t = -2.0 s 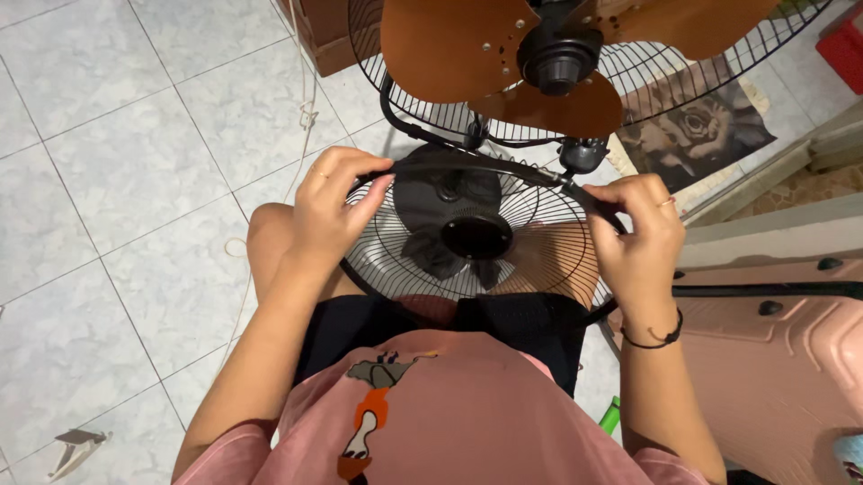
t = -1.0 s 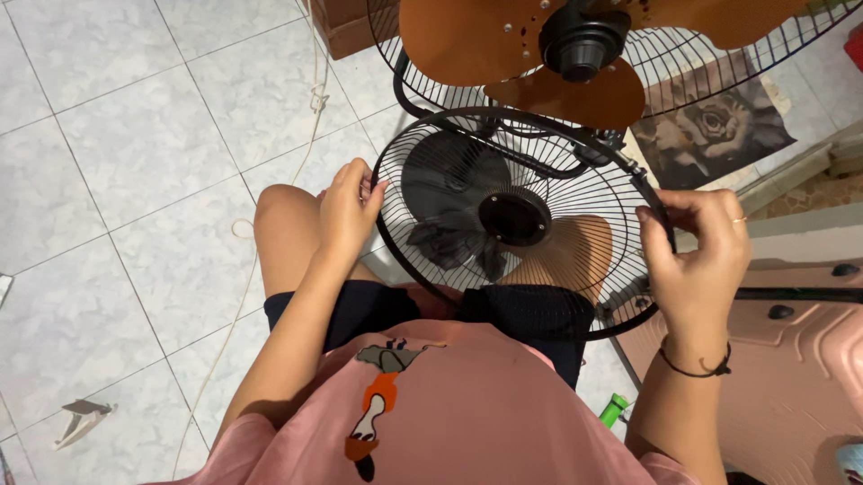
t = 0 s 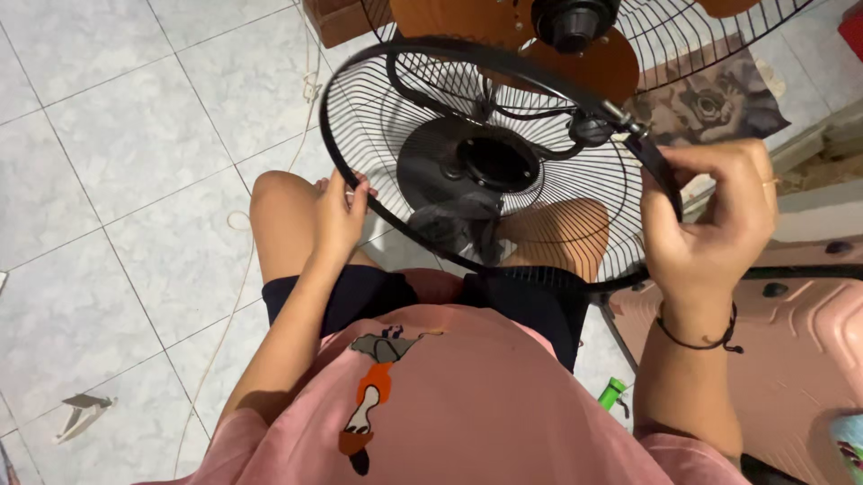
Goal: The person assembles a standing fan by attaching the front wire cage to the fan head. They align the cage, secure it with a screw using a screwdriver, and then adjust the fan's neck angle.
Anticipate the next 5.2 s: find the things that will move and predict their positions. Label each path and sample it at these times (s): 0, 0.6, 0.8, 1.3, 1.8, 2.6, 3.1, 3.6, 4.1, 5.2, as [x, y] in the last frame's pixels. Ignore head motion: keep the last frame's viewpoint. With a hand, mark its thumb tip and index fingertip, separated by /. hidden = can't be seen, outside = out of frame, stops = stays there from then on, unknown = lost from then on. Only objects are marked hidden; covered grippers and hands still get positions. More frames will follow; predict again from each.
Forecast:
black front wire fan cage: [498, 164] [479, 89] [485, 92] [483, 104] [408, 130] [52, 238] [412, 163] [604, 68] [601, 29] [584, 30]
left hand: [365, 182]/[361, 177] [412, 201]/[413, 183] [417, 214]/[419, 184] [426, 202]/[425, 197] [398, 193]/[397, 177] [288, 241]/[314, 223] [377, 235]/[399, 233] [309, 22]/[319, 2] outside outside
right hand: [662, 172]/[671, 167] [729, 119]/[762, 119] [742, 127]/[778, 133] [735, 164]/[772, 168] [515, 325]/[525, 261] outside [728, 124]/[660, 128] outside outside [843, 55]/[832, 50]

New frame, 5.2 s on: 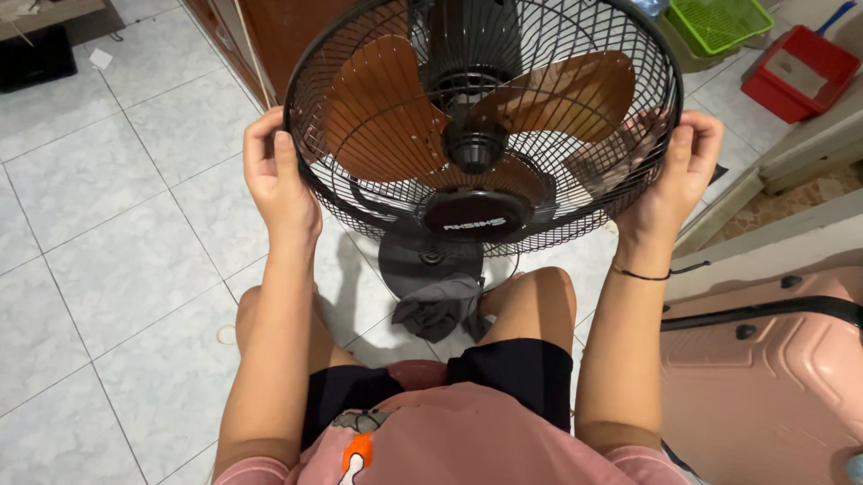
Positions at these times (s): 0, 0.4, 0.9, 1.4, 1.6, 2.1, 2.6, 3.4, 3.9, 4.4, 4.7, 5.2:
left hand: [283, 132]/[287, 118] [287, 132]/[283, 117] [285, 132]/[286, 108] [294, 154]/[300, 137] [315, 174]/[317, 159] [339, 190]/[335, 169] [350, 196]/[340, 175] [356, 203]/[346, 192] [353, 200]/[350, 190] [354, 199]/[346, 187] [354, 197]/[347, 184] [347, 197]/[338, 178]
right hand: [688, 130]/[682, 125] [682, 130]/[676, 127] [676, 128]/[669, 121] [638, 164]/[634, 149] [596, 191]/[601, 173] [520, 209]/[525, 196] [518, 204]/[524, 196] [479, 215]/[478, 208] [479, 214]/[477, 210] [480, 213]/[478, 204] stops

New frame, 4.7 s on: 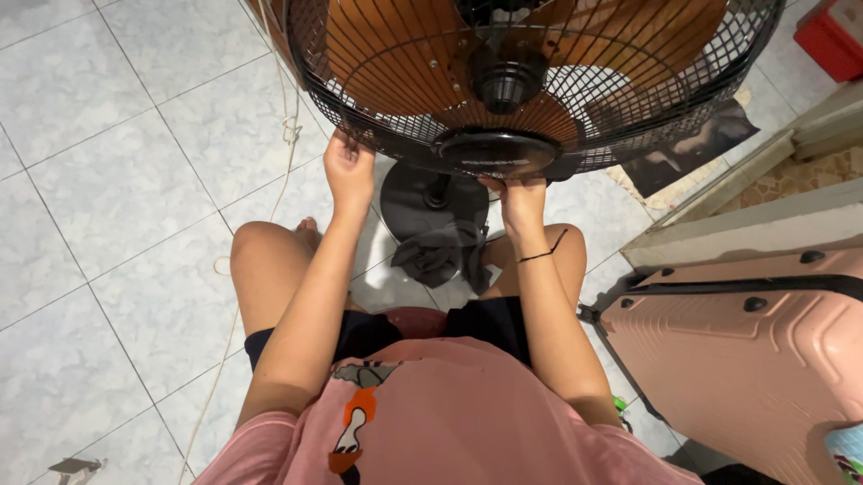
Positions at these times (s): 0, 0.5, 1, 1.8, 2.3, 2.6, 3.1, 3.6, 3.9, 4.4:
left hand: [370, 136]/[363, 120] [362, 135]/[353, 113] [360, 135]/[344, 104] [331, 111]/[323, 83] [327, 118]/[318, 88] [324, 115]/[325, 95] [327, 120]/[331, 108] [336, 123]/[333, 111] [334, 121]/[333, 113] [333, 112]/[332, 103]
right hand: [505, 161]/[502, 150] [505, 165]/[510, 151] [507, 164]/[509, 157] [509, 168]/[512, 158] [513, 162]/[512, 155] [515, 160]/[516, 149] [518, 157]/[516, 147] [474, 175]/[476, 156] [460, 168]/[461, 155] [455, 168]/[453, 161]

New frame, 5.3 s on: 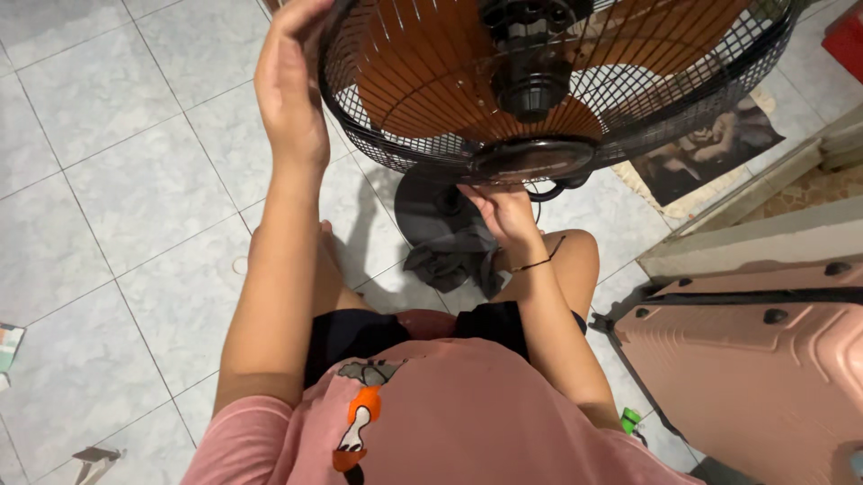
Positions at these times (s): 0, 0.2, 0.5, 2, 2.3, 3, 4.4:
black front wire fan cage: [545, 81] [546, 77] [547, 70] [552, 57] [552, 61] [552, 58] [527, 74]
left hand: [288, 49]/[323, 14] [334, 8]/outside outside outside outside outside [301, 41]/[352, 10]
right hand: [482, 184]/[481, 166] [483, 183]/[482, 165] [488, 182]/[486, 163] outside outside outside [686, 114]/[651, 79]

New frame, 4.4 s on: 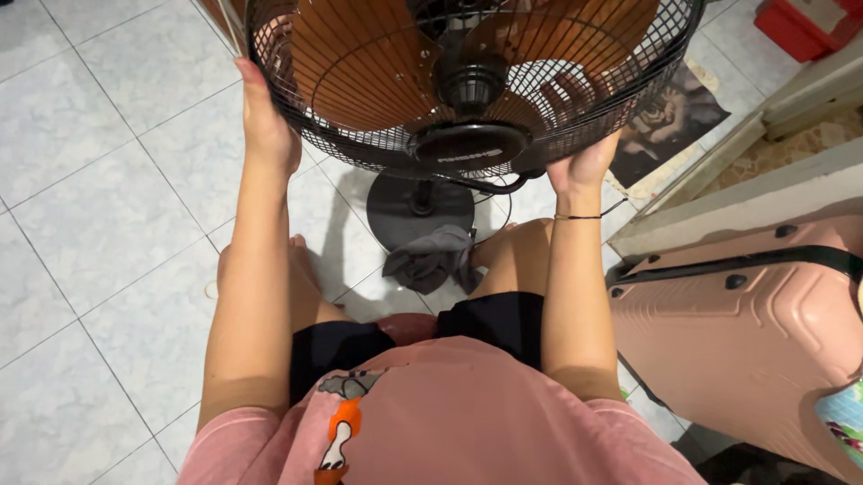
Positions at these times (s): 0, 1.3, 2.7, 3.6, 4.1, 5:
left hand: [240, 65]/[291, 30] [252, 93]/[297, 56] [327, 122]/[371, 106] [394, 165]/[391, 151] [410, 188]/[391, 153] [410, 185]/[399, 160]
right hand: [625, 103]/[589, 72] [593, 120]/[558, 87] [538, 139]/[495, 126] [440, 165]/[437, 153] [433, 179]/[431, 156] [436, 182]/[430, 165]

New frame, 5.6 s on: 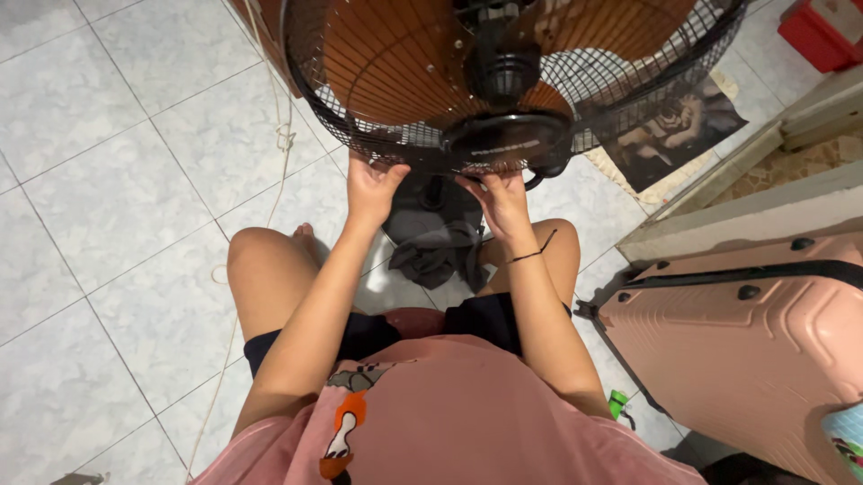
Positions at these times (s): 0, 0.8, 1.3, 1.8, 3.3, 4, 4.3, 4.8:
black front wire fan cage: [510, 73] [498, 70] [500, 64] [484, 61] [475, 49] [506, 55] [517, 57] [513, 56]
left hand: [403, 167]/[375, 132] [400, 158]/[375, 123] [401, 161]/[376, 125] [392, 156]/[364, 115] [312, 87]/[281, 13] [371, 113]/[307, 55] [373, 118]/[317, 62] [338, 85]/[284, 25]
right hand: [483, 168]/[481, 153] [578, 152]/[588, 119] [648, 134]/[640, 100] [655, 153]/[651, 114] [668, 115]/[679, 65] [610, 145]/[578, 108] [611, 142]/[577, 114] [643, 140]/[659, 91]

